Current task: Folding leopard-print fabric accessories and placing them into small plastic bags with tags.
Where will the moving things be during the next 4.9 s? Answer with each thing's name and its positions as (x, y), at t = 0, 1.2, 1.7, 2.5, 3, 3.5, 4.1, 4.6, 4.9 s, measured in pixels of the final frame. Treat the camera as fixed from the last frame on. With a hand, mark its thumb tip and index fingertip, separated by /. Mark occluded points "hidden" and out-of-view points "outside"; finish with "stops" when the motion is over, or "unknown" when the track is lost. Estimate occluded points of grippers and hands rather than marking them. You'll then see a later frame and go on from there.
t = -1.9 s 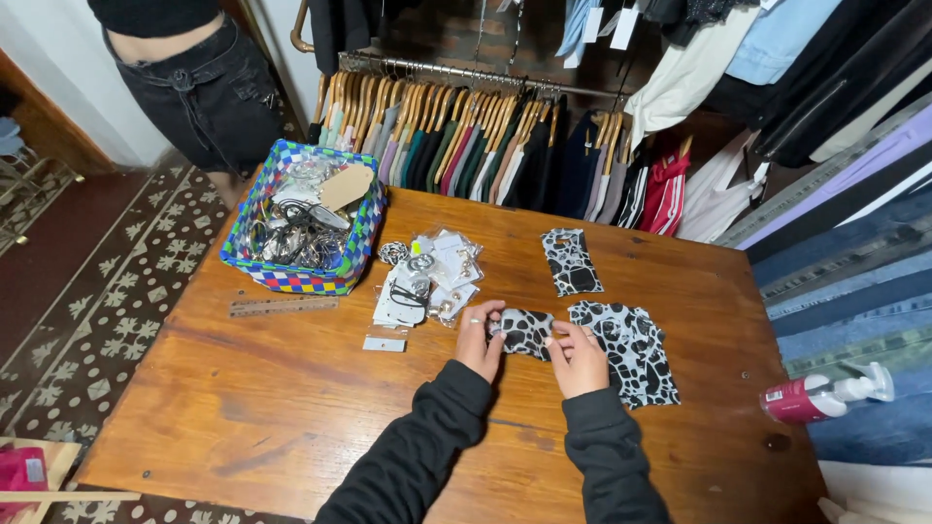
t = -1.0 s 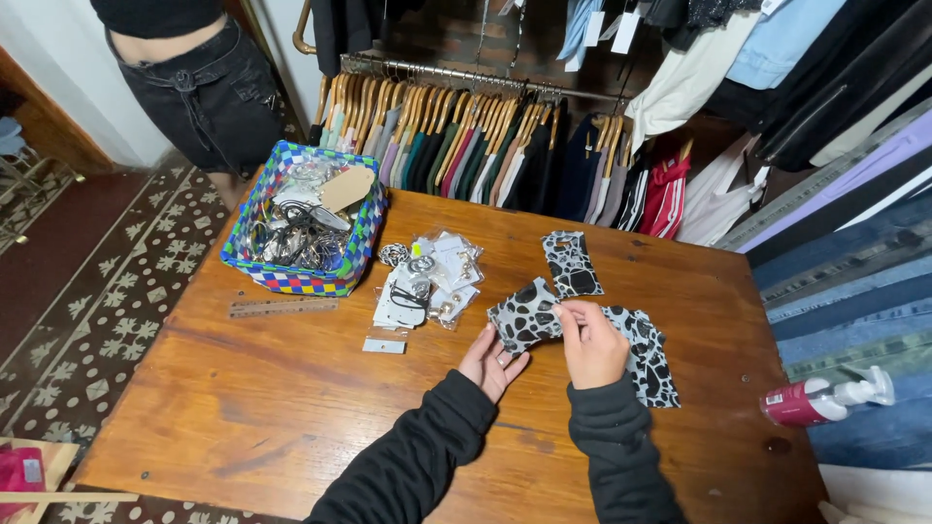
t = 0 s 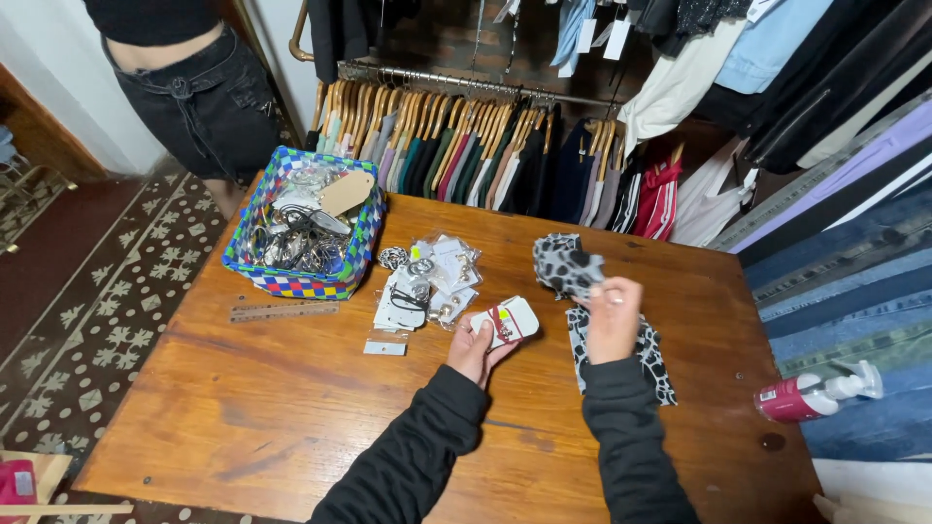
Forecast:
black-and-white animal-print bag: (568, 272) (511, 286) (609, 341) (611, 340) hidden hidden hidden hidden hidden
black-and-white animal-print bag: (559, 246) (559, 246) (559, 246) (565, 260) (548, 312) (551, 320) (585, 315) (639, 325) (632, 332)
white card with red jewelry and yellow sticker: (504, 322) (418, 257) (408, 265) stops
gold bangle: hidden hidden hidden hidden hidden hidden (522, 310) (488, 324) (417, 300)
left hand: (488, 320)/(487, 318) (419, 265)/(409, 246) (536, 308)/(539, 289) (562, 281)/(560, 279) (519, 307)/(513, 291) (508, 318)/(517, 316) (513, 320)/(511, 321) (478, 315)/(479, 302) (410, 290)/(397, 265)
right hand: (598, 288)/(607, 283) (512, 319)/(510, 310) (644, 382)/(623, 363) (586, 330)/(604, 307) (576, 323)/(586, 314) (598, 303)/(600, 304) (634, 307)/(641, 298) (677, 340)/(688, 337) (669, 344)/(679, 340)

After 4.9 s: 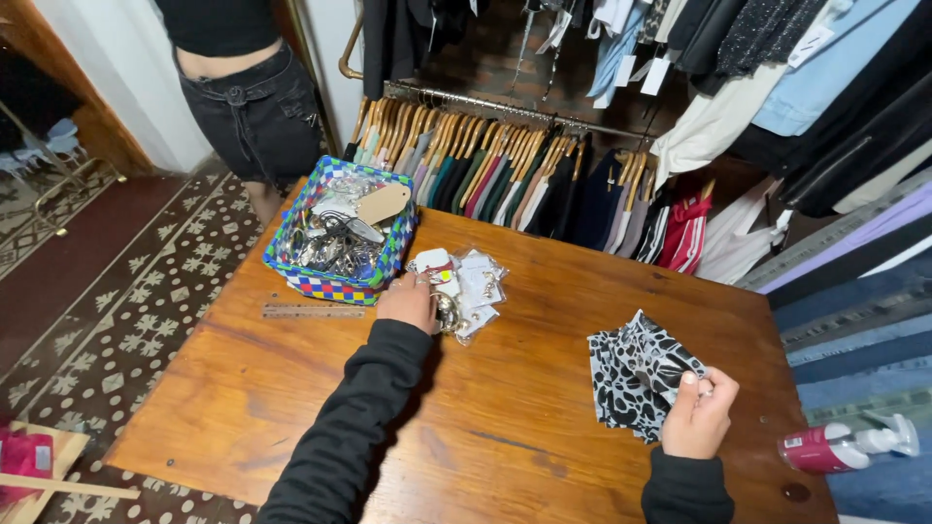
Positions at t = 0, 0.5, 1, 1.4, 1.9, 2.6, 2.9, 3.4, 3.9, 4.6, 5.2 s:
black-and-white animal-print bag: (660, 360) (637, 377) hidden hidden hidden hidden hidden hidden (659, 378) (555, 374) (540, 417)
stack of animal-print bags: (626, 384) (626, 384) (643, 382) (661, 386) (665, 379) stops
left hand: (435, 302)/(424, 277) (512, 340)/(508, 337) (545, 398)/(546, 398) (543, 398)/(545, 398) (566, 393)/(548, 351) (483, 315)/(542, 309) (566, 365)/(549, 312) (567, 387)/(545, 345) (568, 386)/(546, 346) (557, 374)/(548, 347) (550, 357)/(551, 351)
right hand: (693, 378)/(704, 375) (672, 413)/(650, 388) (579, 380)/(616, 342) (604, 365)/(652, 335) (541, 373)/(555, 338) (649, 350)/(597, 317) (548, 367)/(576, 321) (566, 366)/(576, 332) (646, 385)/(650, 387) (574, 359)/(583, 330) (558, 369)/(553, 361)

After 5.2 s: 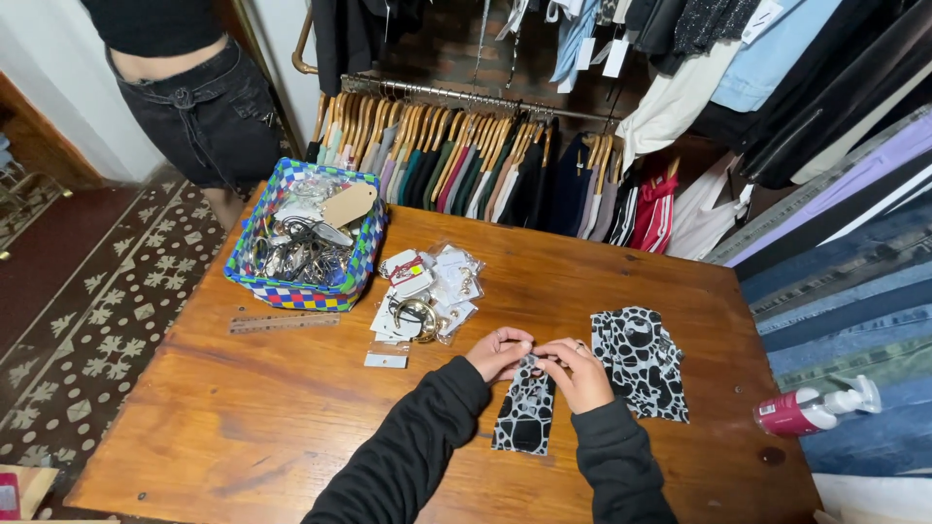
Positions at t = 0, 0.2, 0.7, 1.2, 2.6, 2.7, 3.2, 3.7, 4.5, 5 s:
black-and-white animal-print bag: (526, 406) (530, 397) (515, 397) (527, 392) (525, 348) (527, 348) (533, 365) (532, 391) (528, 398) (523, 394)
clear packet of gold earrings: (456, 274) (456, 274) (456, 274) (456, 274) (562, 255) (578, 260) (533, 301) (525, 322) (551, 332) (552, 334)
left hand: (531, 346)/(532, 339) (531, 358)/(528, 338) (525, 350)/(522, 332) (543, 364)/(532, 324) (543, 374)/(508, 316) (545, 375)/(510, 315) (556, 374)/(513, 315) (541, 364)/(510, 318) (544, 358)/(530, 354) (537, 346)/(527, 340)
right hand: (539, 358)/(534, 350) (542, 358)/(537, 344) (533, 377)/(540, 370) (543, 382)/(553, 365) (587, 273)/(590, 265) (591, 288)/(596, 284) (556, 328)/(557, 324) (552, 347)/(552, 347) (566, 326)/(569, 302) (565, 334)/(571, 309)

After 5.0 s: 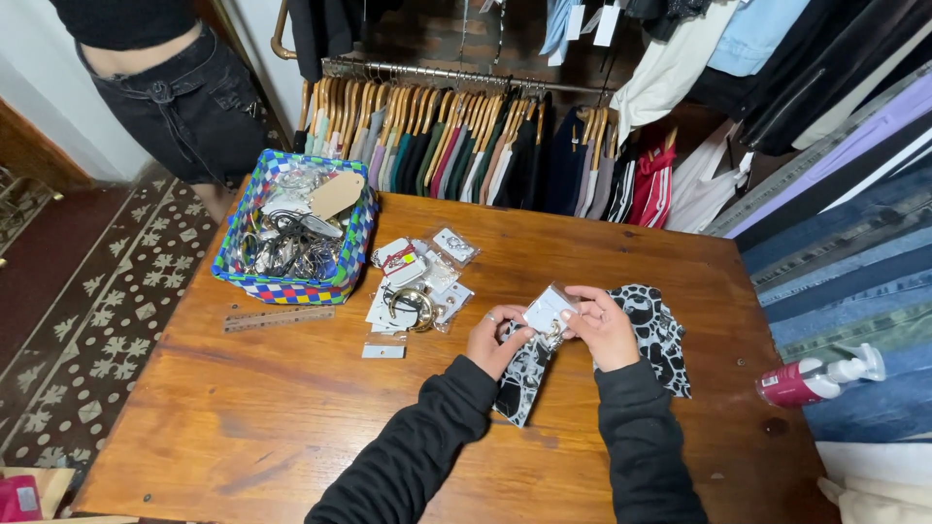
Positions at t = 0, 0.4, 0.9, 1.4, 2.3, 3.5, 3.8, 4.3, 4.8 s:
black-and-white animal-print bag: (521, 377) (515, 364) (540, 362) (562, 375) (522, 380) (530, 384) (542, 375) (534, 354) (523, 340)
clear packet of gold earrings: (548, 316) (527, 298) (538, 299) (546, 313) (536, 345) hidden hidden hidden hidden
left hand: (533, 328)/(524, 323) (514, 317)/(501, 316) (509, 321)/(514, 316) (525, 334)/(525, 328) (529, 331)/(527, 332) (543, 356)/(522, 351) (537, 344)/(522, 342) (546, 346)/(531, 315) (482, 296)/(504, 298)
right hand: (561, 315)/(567, 289) (542, 335)/(541, 327) (558, 326)/(559, 324) (569, 330)/(574, 329) (549, 328)/(540, 327) (546, 350)/(552, 353) (552, 337)/(560, 346) (574, 309)/(578, 298) (538, 346)/(545, 316)

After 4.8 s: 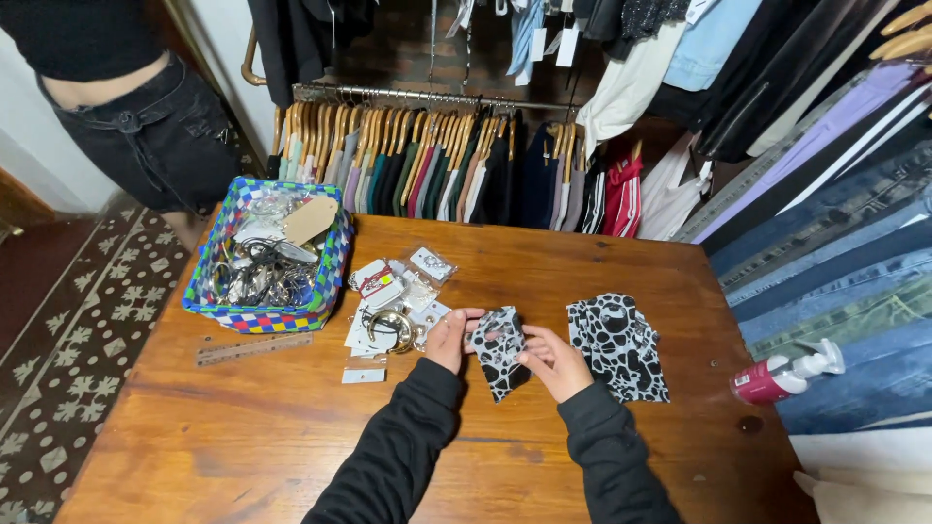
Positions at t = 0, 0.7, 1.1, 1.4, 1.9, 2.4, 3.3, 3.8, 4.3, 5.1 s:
black-and-white animal-print bag: hidden hidden hidden hidden hidden hidden (560, 366) (533, 356) (513, 352) (485, 326)
black-and-white animal-print bag: (499, 351) (529, 332) (572, 284) (560, 278) stops
stack of animal-print bags: (617, 346) (636, 364) (636, 369) (612, 354) (568, 353) (540, 377) stops
clear packet of silver earrings: (431, 265) (431, 265) (431, 265) (431, 265) (461, 287) (505, 343) (507, 395) stops
left hand: (459, 310)/(481, 310) (520, 295)/(535, 276) (556, 268)/(581, 250) (515, 257)/(517, 253) (502, 299)/(479, 266) (523, 361)/(502, 301) (520, 320)/(530, 319) (528, 333)/(527, 340) (517, 313)/(518, 308) (484, 353)/(467, 299)
right hand: (517, 356)/(522, 326) (600, 359)/(613, 332) (600, 378)/(610, 351) (578, 370)/(585, 343) (536, 367)/(546, 336) (512, 351)/(524, 318) (565, 329)/(557, 326) (551, 344)/(545, 346) (525, 358)/(525, 360) (513, 412)/(491, 376)

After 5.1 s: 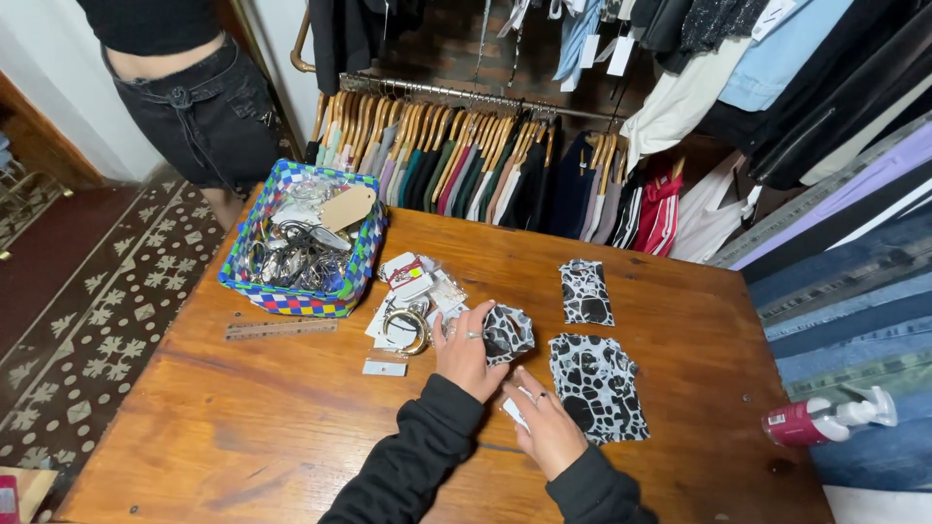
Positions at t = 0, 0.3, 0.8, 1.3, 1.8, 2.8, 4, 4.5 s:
black-and-white animal-print bag: (505, 335) (509, 341) (514, 349) (514, 356) (521, 359) (551, 270) stops
clear packet of silver earrings: (517, 412) (570, 360) (550, 343) (531, 337) hidden hidden hidden hidden
black-and-white animal-print bag: hidden hidden hidden hidden hidden (594, 386) (594, 386) (553, 402)
left hand: (502, 362)/(491, 305) (508, 369)/(497, 313) (509, 377)/(503, 318) (514, 382)/(507, 324) (523, 349)/(517, 331) (571, 315)/(586, 295) (586, 346)/(581, 349) (545, 354)/(548, 359)
right hand: (524, 426)/(506, 387) (564, 366)/(581, 349) (563, 337)/(589, 326) (532, 344)/(533, 336) (544, 347)/(544, 346) (602, 391)/(598, 385) (595, 390)/(594, 378) (569, 365)/(560, 354)

